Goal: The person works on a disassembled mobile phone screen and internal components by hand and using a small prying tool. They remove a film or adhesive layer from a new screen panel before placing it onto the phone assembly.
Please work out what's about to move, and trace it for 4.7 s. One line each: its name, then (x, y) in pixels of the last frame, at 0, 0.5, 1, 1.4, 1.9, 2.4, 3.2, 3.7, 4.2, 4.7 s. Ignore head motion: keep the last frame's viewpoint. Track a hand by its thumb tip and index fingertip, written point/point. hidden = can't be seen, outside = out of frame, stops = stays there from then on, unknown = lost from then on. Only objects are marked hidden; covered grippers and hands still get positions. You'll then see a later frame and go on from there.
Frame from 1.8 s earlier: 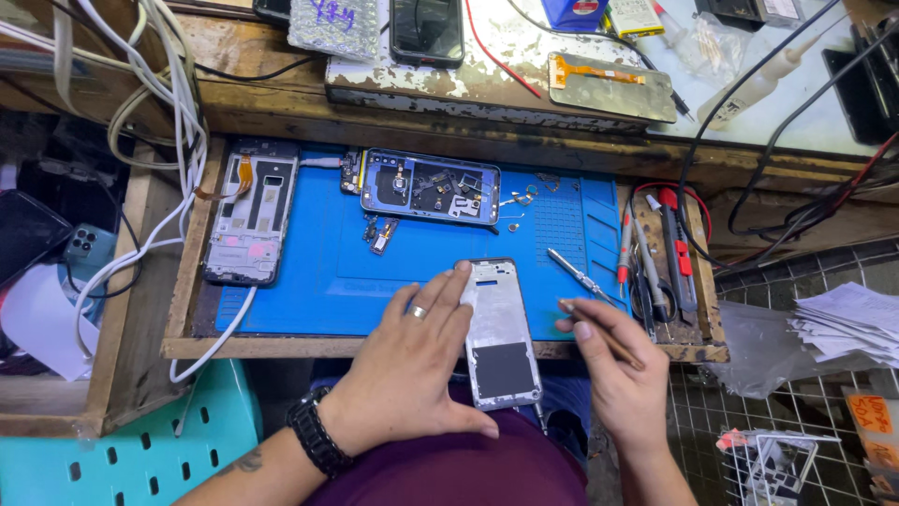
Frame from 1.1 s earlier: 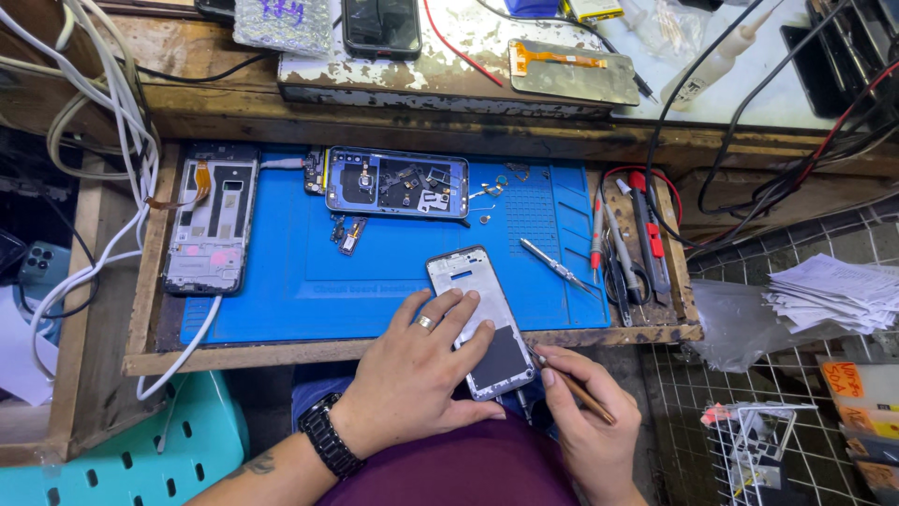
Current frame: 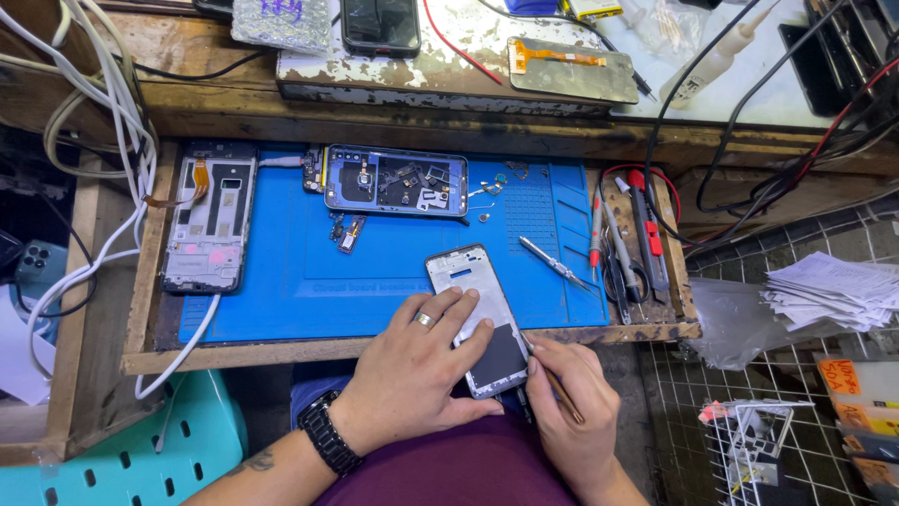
silver phone frame with black patch: (479, 319) (480, 320) (478, 318) (476, 313) (479, 314) (480, 320) (482, 320) (485, 319) (462, 258) (471, 238)
brown-handled prying tool: (558, 389) (549, 374) (537, 346) (539, 340) (531, 310) (521, 285) (519, 270) (587, 329) (597, 325) (588, 283)
left hand: (494, 416)/(486, 324) (493, 411)/(486, 325) (492, 409)/(485, 322) (489, 404)/(480, 318) (491, 408)/(483, 320) (495, 410)/(486, 325) (493, 412)/(485, 328) (468, 389)/(490, 324) (429, 280)/(442, 253) (452, 260)/(451, 246)
right hand: (533, 362)/(536, 347) (529, 351)/(532, 340) (520, 326)/(523, 315) (520, 325)/(520, 314) (512, 297)/(511, 288) (503, 274)/(503, 266) (496, 266)/(495, 253) (557, 320)/(554, 300) (570, 317)/(569, 300) (541, 302)/(562, 255)

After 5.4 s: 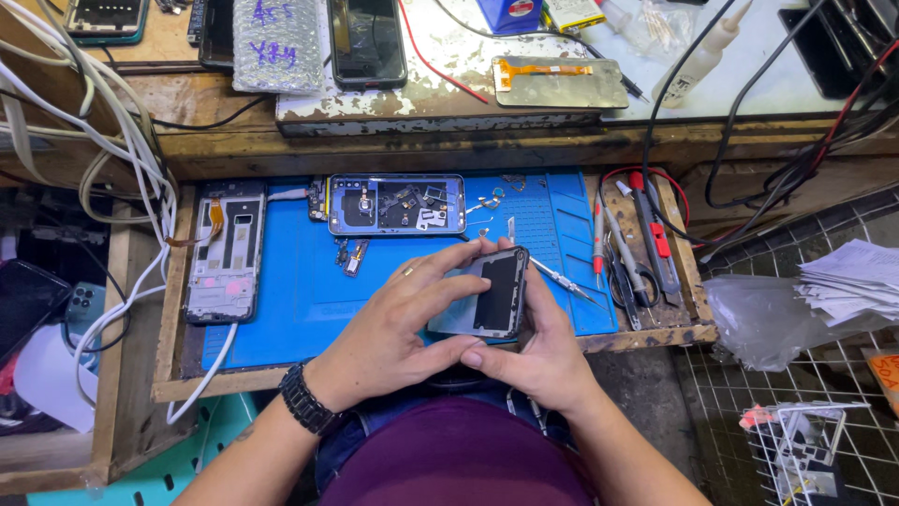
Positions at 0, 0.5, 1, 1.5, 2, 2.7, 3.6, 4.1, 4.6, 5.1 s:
silver phone frame with black patch: (478, 295) (442, 280) (443, 284) (456, 288) (430, 299) stops
silver craft knife: (560, 278) (545, 266) (534, 258) (534, 236) (528, 261) stops
left hand: (471, 347)/(483, 287) (451, 324)/(447, 239) (455, 326)/(450, 252) (471, 328)/(465, 238) (385, 384)/(363, 311) (500, 473)/(500, 423) (532, 430)/(522, 397) (517, 448)/(506, 424) (347, 276)/(338, 272) (346, 279)/(336, 260)
right hand: (469, 355)/(501, 246) (496, 324)/(508, 246) (544, 277)/(536, 249) (529, 258)/(535, 233) (533, 275)/(549, 250) (546, 281)/(564, 257) (530, 295)/(543, 272) (545, 283)/(561, 260) stops

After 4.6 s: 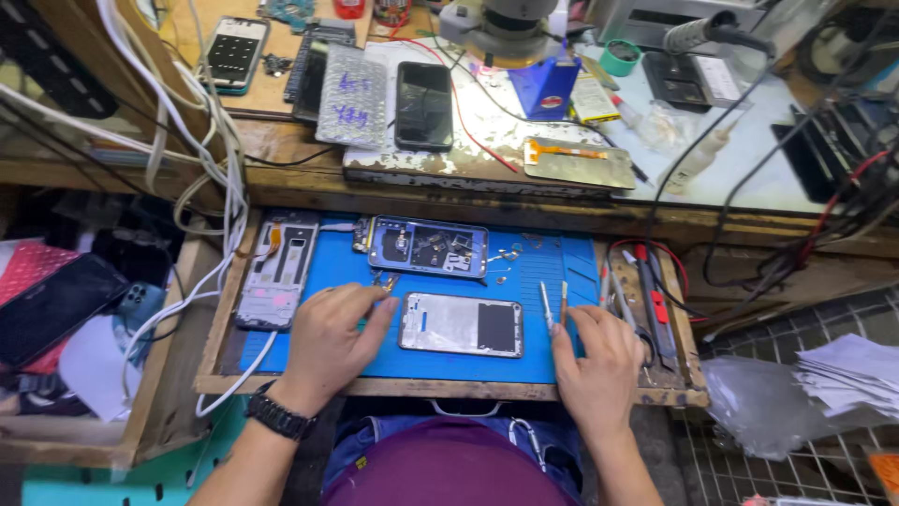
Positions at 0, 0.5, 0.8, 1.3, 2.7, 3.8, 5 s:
screen panel in bubble wrap sleeve: (353, 98) (353, 98) (353, 98) (353, 98) (353, 98) (424, 279) (433, 333)
left hand: (395, 301)/(386, 298) (391, 305)/(384, 288) (386, 309)/(379, 274) (399, 315)/(378, 264) (323, 137)/(287, 122) (338, 286)/(346, 264) (344, 304)/(338, 270)
right hand: (558, 330)/(572, 312) (556, 329)/(571, 312) (559, 330)/(572, 313) (560, 334)/(575, 315) (636, 187)/(635, 192) (496, 265)/(503, 222) (538, 316)/(525, 303)

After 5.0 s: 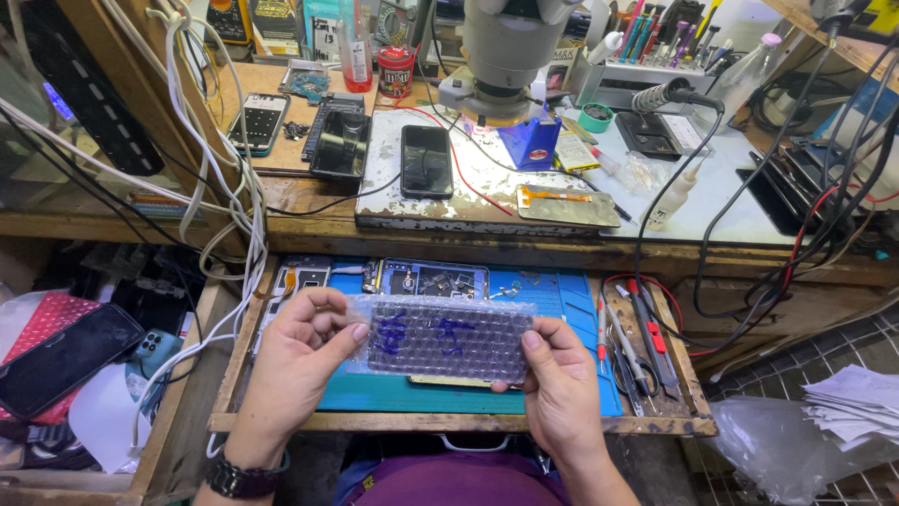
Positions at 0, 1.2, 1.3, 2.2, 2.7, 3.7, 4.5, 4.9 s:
screen panel in bubble wrap sleeve: (442, 339) (441, 382) (442, 384) (438, 382) (446, 384) stops
left hand: (364, 327)/(359, 299) (421, 426)/(421, 337) (428, 432)/(428, 340) (412, 426)/(422, 349) (411, 400)/(431, 351) stops
right hand: (534, 336)/(522, 326) (502, 359)/(495, 361) (497, 362)/(490, 361) (493, 373)/(493, 352) (501, 364)/(502, 353) (501, 367)/(501, 351) (503, 366)/(505, 352) (506, 364)/(506, 358)

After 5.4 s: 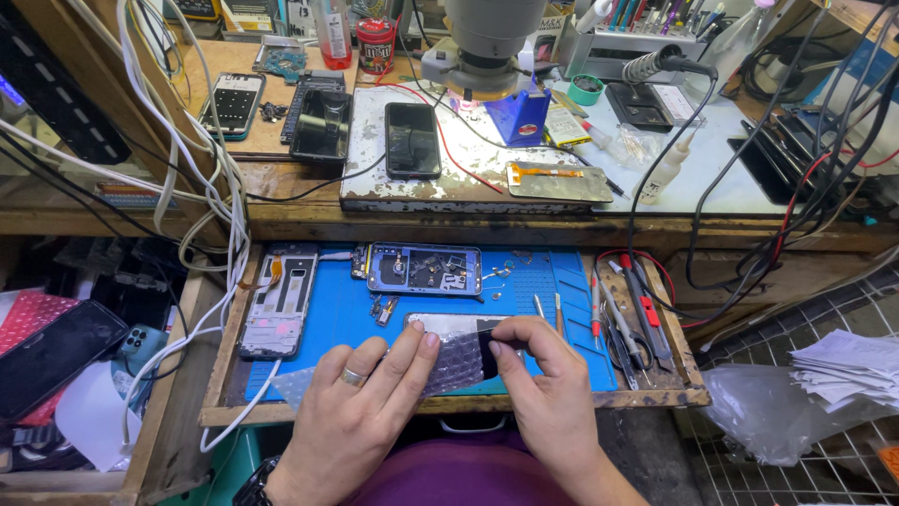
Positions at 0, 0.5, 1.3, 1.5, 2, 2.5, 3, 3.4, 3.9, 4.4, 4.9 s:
left hand: (405, 385)/(426, 332) (406, 383)/(426, 332) (412, 386)/(423, 331) (414, 388)/(425, 334) (410, 411)/(417, 339) (407, 385)/(422, 339) stops
right hand: (495, 349)/(495, 338) (495, 351)/(496, 337) (491, 355)/(491, 334) (489, 352)/(494, 335) (512, 342)/(515, 327) (508, 346)/(518, 335) (513, 349)/(522, 341) (514, 350)/(522, 344) (514, 346)/(522, 334) (512, 344)/(516, 329) (511, 349)/(512, 330)

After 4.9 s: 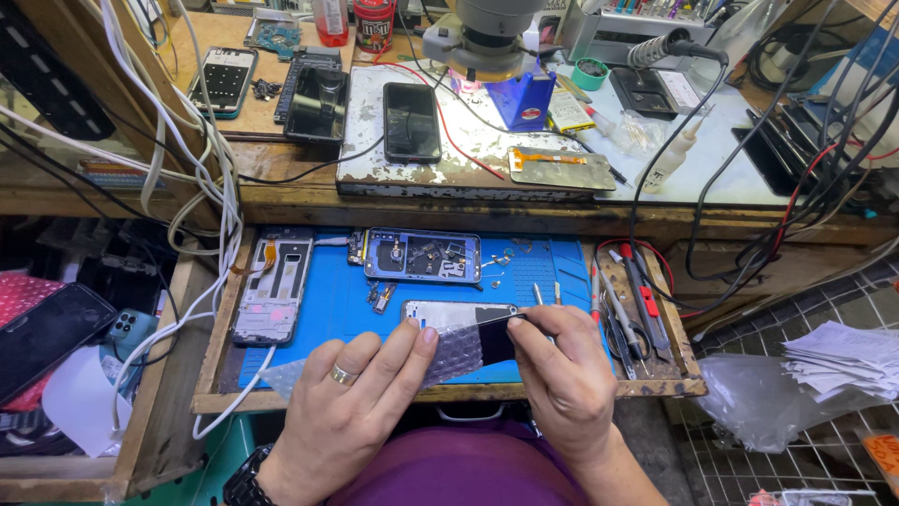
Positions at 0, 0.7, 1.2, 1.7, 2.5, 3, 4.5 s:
screen panel in bubble wrap sleeve: (444, 353) (444, 357) (446, 360) (448, 358) (459, 362) (479, 360) (468, 381)
left hand: (398, 377)/(425, 329) (397, 383)/(424, 330) (401, 384)/(427, 332) (403, 381)/(425, 330) (453, 386)/(431, 329) (466, 361)/(458, 299) (458, 383)/(448, 331)
right hand: (512, 338)/(514, 319) (511, 338)/(515, 328) (515, 339)/(519, 332) (517, 341)/(519, 326) (540, 324)/(539, 304) (538, 318)/(545, 300) (522, 339)/(522, 329)

